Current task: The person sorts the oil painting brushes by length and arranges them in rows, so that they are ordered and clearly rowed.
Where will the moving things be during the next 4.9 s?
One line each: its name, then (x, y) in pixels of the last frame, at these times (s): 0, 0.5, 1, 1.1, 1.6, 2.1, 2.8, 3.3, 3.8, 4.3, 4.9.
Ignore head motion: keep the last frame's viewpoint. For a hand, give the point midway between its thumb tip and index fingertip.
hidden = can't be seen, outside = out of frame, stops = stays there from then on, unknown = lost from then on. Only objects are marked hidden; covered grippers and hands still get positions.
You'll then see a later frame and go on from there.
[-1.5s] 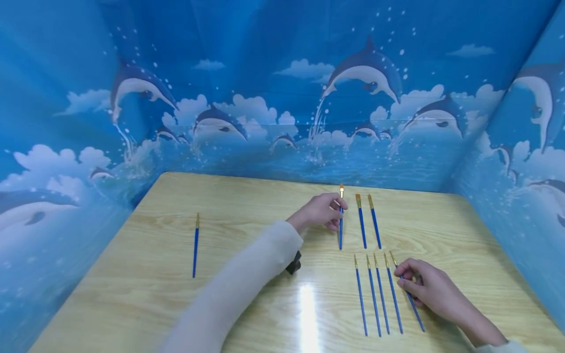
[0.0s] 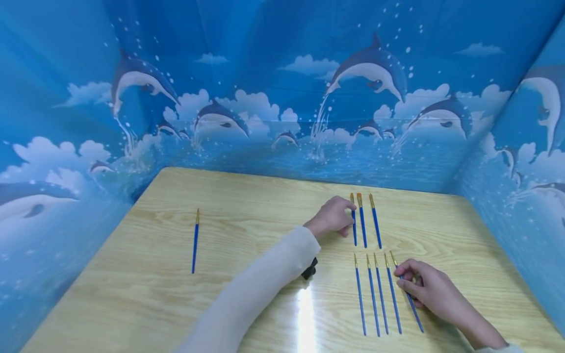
blue paintbrush with wide orange bristles: (195, 241) (195, 241) (195, 241) (195, 241) (195, 241) (195, 244) (195, 242) (200, 235) (200, 233) (205, 227) (206, 226)
left hand: (354, 214) (335, 212) (292, 210) (284, 209) (247, 211) (215, 218) (208, 224) (217, 220) (211, 227) stops

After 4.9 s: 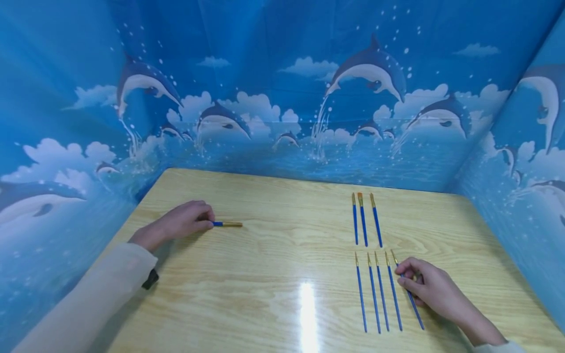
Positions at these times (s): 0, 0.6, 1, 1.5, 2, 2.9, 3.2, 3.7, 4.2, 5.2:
blue paintbrush with wide orange bristles: (209, 224) (215, 217) (222, 214) (240, 214) (272, 209) (321, 208) (333, 210) (346, 212) (348, 210) hidden
left hand: (212, 224) (217, 217) (226, 215) (240, 215) (274, 210) (323, 210) (337, 212) (349, 215) (349, 220) unknown

